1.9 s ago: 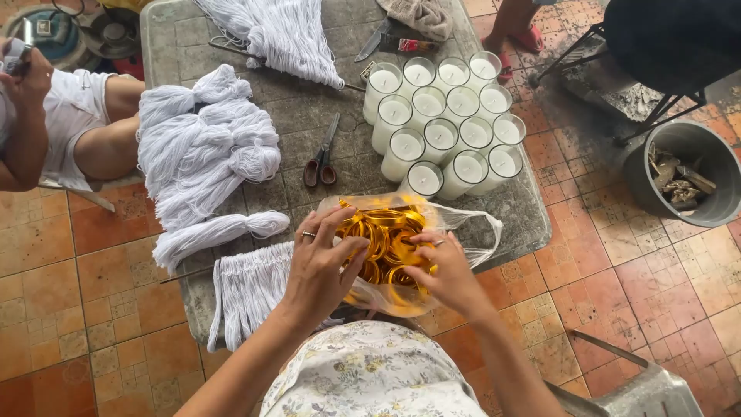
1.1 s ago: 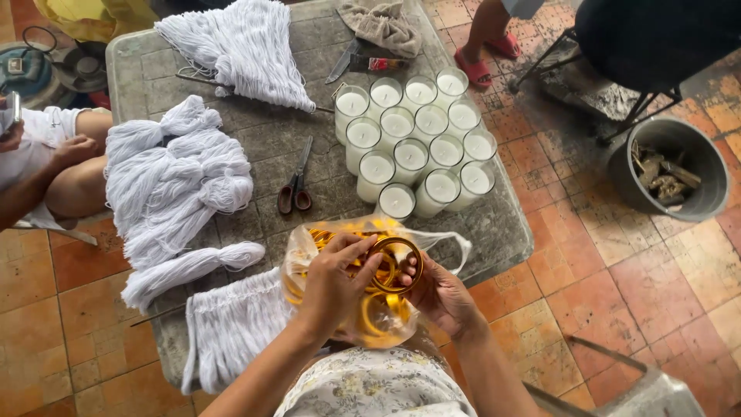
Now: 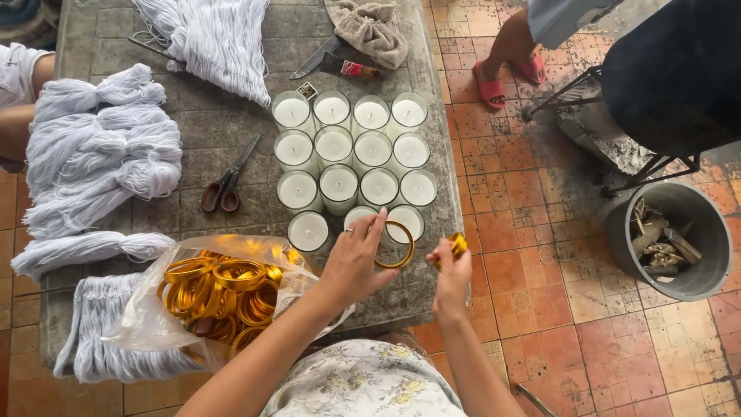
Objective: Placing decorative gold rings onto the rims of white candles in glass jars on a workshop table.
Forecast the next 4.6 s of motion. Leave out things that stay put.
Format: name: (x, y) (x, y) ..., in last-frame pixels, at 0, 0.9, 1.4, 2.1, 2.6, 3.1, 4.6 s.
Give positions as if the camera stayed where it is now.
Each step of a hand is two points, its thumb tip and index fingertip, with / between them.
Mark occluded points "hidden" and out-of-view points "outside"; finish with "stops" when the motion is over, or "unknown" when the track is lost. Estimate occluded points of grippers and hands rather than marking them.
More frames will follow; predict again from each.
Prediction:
gold ring: (391, 244) (410, 230) stops
gold ring: hidden hidden hidden hidden hidden (387, 228) (364, 230)
gold ring: hidden hidden hidden hidden hidden (399, 231) (397, 214)
left hand: (394, 272)/(385, 211) (415, 253)/(411, 204) (426, 260)/(417, 210) (425, 258)/(416, 214) (408, 253)/(402, 245) (383, 239)/(378, 233) (362, 252)/(345, 214)
right hand: (442, 239)/(445, 244) (429, 237)/(439, 238) (435, 226)/(451, 232) (457, 220)/(455, 228) (429, 228)/(410, 230) (392, 237)/(386, 234) (374, 236)/(381, 224)

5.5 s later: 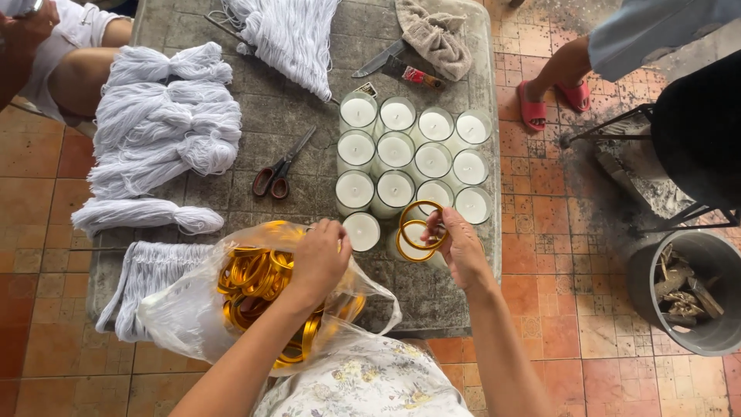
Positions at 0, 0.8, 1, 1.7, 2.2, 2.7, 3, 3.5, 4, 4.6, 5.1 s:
plastic bag of gold rings: (266, 295) (266, 295) (266, 295) (266, 295) (266, 295) (275, 288) (272, 293) (273, 292) (262, 291) (267, 273) (267, 273)
gold ring: (423, 225) (360, 227) (361, 230) stops
gold ring: hidden hidden hidden hidden hidden hidden hidden hidden (290, 301) (341, 300) (441, 238)
left hand: (349, 242)/(343, 240) (340, 229)/(337, 218) (340, 223)/(339, 215) (344, 225)/(342, 221) (344, 231)/(341, 221) (243, 347)/(244, 356) (239, 344)/(230, 348) (210, 330)/(222, 322) (190, 339)/(190, 317) (336, 334)/(349, 264) (453, 239)/(437, 232)
right hand: (447, 210)/(429, 219) (360, 220)/(369, 207) (344, 252)/(370, 207) (350, 253)/(368, 211) (349, 254)/(366, 210) (278, 377)/(273, 355) (270, 378)/(263, 382) (268, 368)/(276, 368) (297, 311)/(296, 311) (358, 288)/(345, 290) (421, 269)/(446, 208)

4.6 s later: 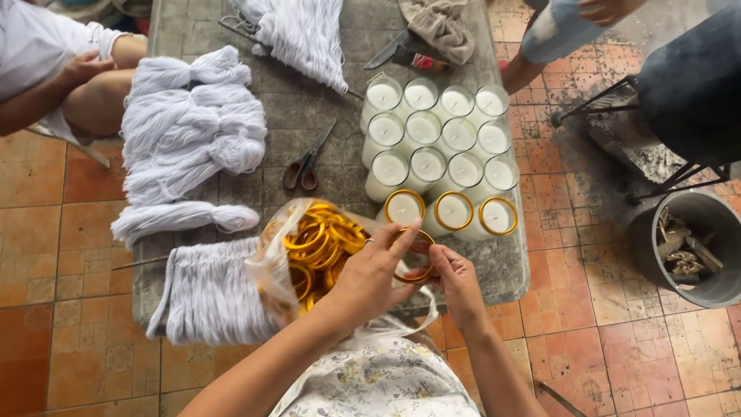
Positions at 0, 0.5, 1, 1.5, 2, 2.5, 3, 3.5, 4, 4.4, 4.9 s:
gold ring: (415, 257) (491, 198) (513, 181) (508, 163) (509, 163) (506, 165) (506, 165) (512, 156) (511, 159) (509, 161) (504, 168)
gold ring: hidden (479, 202) (497, 183) (468, 150) (473, 142) (465, 159) (470, 163) stops
left hand: (414, 289)/(420, 221) (516, 187)/(488, 190) (533, 151)/(514, 177) (503, 122)/(474, 139) (511, 129)/(476, 131) (485, 169)/(468, 129) (490, 179)/(474, 134) (470, 140)/(460, 144) (465, 146)/(464, 146) (463, 149)/(464, 147) (478, 157)/(466, 148)
right hand: (430, 244)/(414, 250) (480, 224)/(497, 165) (502, 200)/(530, 147) (494, 173)/(521, 142) (501, 179)/(522, 138) (499, 178)/(517, 142) (498, 176)/(519, 143) (483, 167)/(492, 139) (479, 175)/(489, 140) (478, 174)/(487, 143) (495, 169)/(515, 146)

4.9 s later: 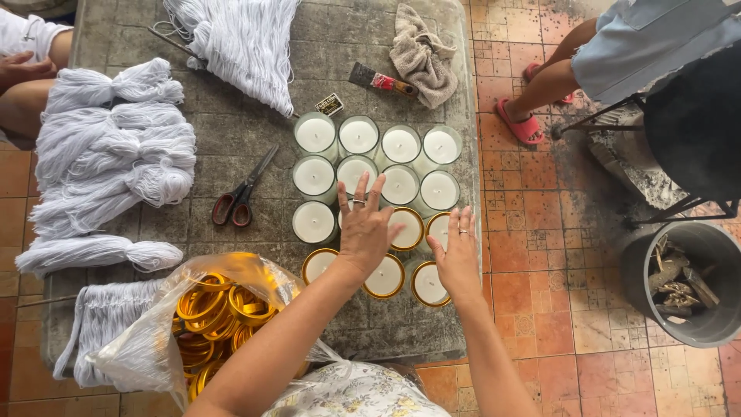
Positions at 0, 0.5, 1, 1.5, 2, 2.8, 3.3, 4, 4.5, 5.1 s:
gold ring: hidden hidden hidden hidden hidden (326, 298) (344, 266) (346, 210) (362, 219) (362, 221)
gold ring: hidden hidden hidden hidden hidden hidden hidden (404, 188) (418, 196) (416, 200)
left hand: (404, 226)/(391, 214) (418, 245)/(393, 211) (409, 257)/(382, 214) (243, 364)/(251, 360) (223, 370)/(224, 371) (275, 378)/(244, 317) (328, 269)/(335, 242) (356, 227)/(332, 183) (364, 241)/(359, 192) (368, 243)/(347, 182)
right hand: (426, 238)/(455, 210) (425, 242)/(454, 209) (429, 239)/(474, 210) (270, 387)/(271, 386) (258, 369)/(239, 348) (332, 315)/(316, 312) (329, 293)/(327, 276) (416, 215)/(419, 211) (428, 214)/(434, 210) (423, 216)/(429, 211)

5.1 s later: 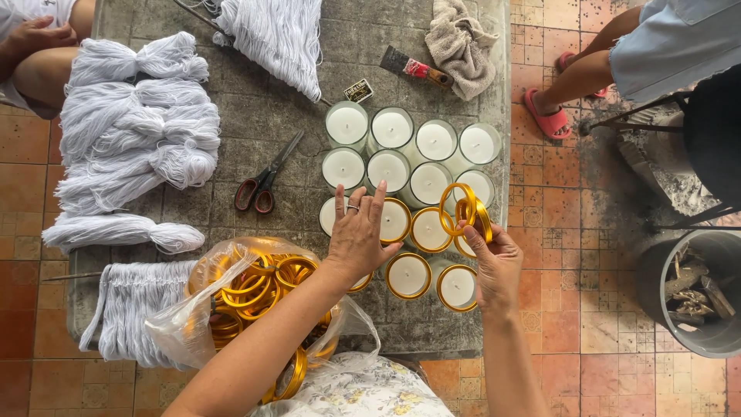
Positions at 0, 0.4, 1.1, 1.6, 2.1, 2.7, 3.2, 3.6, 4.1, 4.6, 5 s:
gold ring: (457, 208) (445, 209) (411, 208) (350, 218) (335, 219) stops
gold ring: hidden hidden hidden hidden (377, 200) (365, 200) (368, 201) (364, 204) (385, 211) (388, 227) (416, 218)
left hand: (398, 246)/(383, 183) (400, 246)/(379, 193) (383, 224)/(370, 196) (332, 221)/(326, 207) (312, 218)/(310, 210) (343, 244)/(306, 187) (343, 248)/(314, 193) (343, 241)/(313, 194) (333, 224)/(312, 191) (353, 241)/(311, 198) (389, 264)/(388, 226)
right hand: (464, 227)/(470, 220) (450, 226)/(457, 219) (428, 223)/(430, 216) (369, 224)/(370, 213) (350, 214)/(363, 176) (342, 216)/(344, 190) (346, 218)/(350, 213) (341, 215)/(344, 206) (381, 215)/(375, 197) (396, 224)/(388, 208) (409, 223)/(409, 203)

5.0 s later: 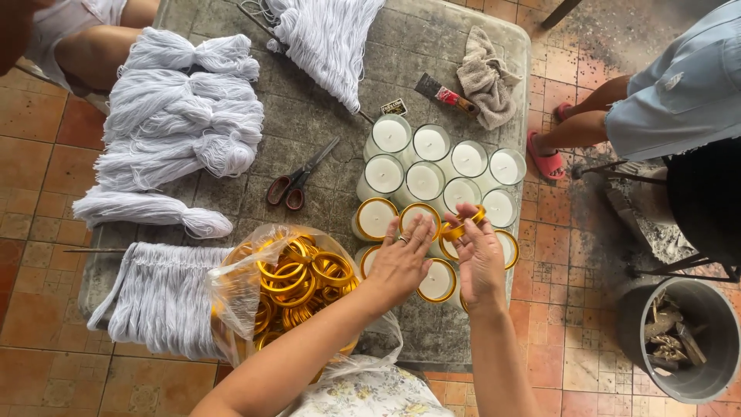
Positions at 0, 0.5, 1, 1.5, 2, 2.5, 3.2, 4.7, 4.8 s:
gold ring: (447, 233) (442, 239) (420, 218) (384, 164) stops
gold ring: (472, 218) (466, 228) (428, 219) (462, 175) (428, 172) (435, 168) (427, 168) (426, 174) (426, 175)
left hand: (432, 263)/(434, 228) (449, 245)/(449, 227) (427, 229)/(423, 212) (393, 189)/(398, 176) (403, 188)/(384, 146) (400, 191)/(369, 133) (398, 179)/(370, 141) (417, 191)/(414, 159) (417, 193)/(415, 159)
right hand: (467, 221)/(466, 205) (475, 228)/(465, 213) (416, 247)/(420, 232) (442, 197)/(447, 193) (410, 188)/(422, 186) (419, 186)/(426, 186) (412, 187)/(422, 185) (426, 195)/(438, 164) (426, 196)/(438, 165)

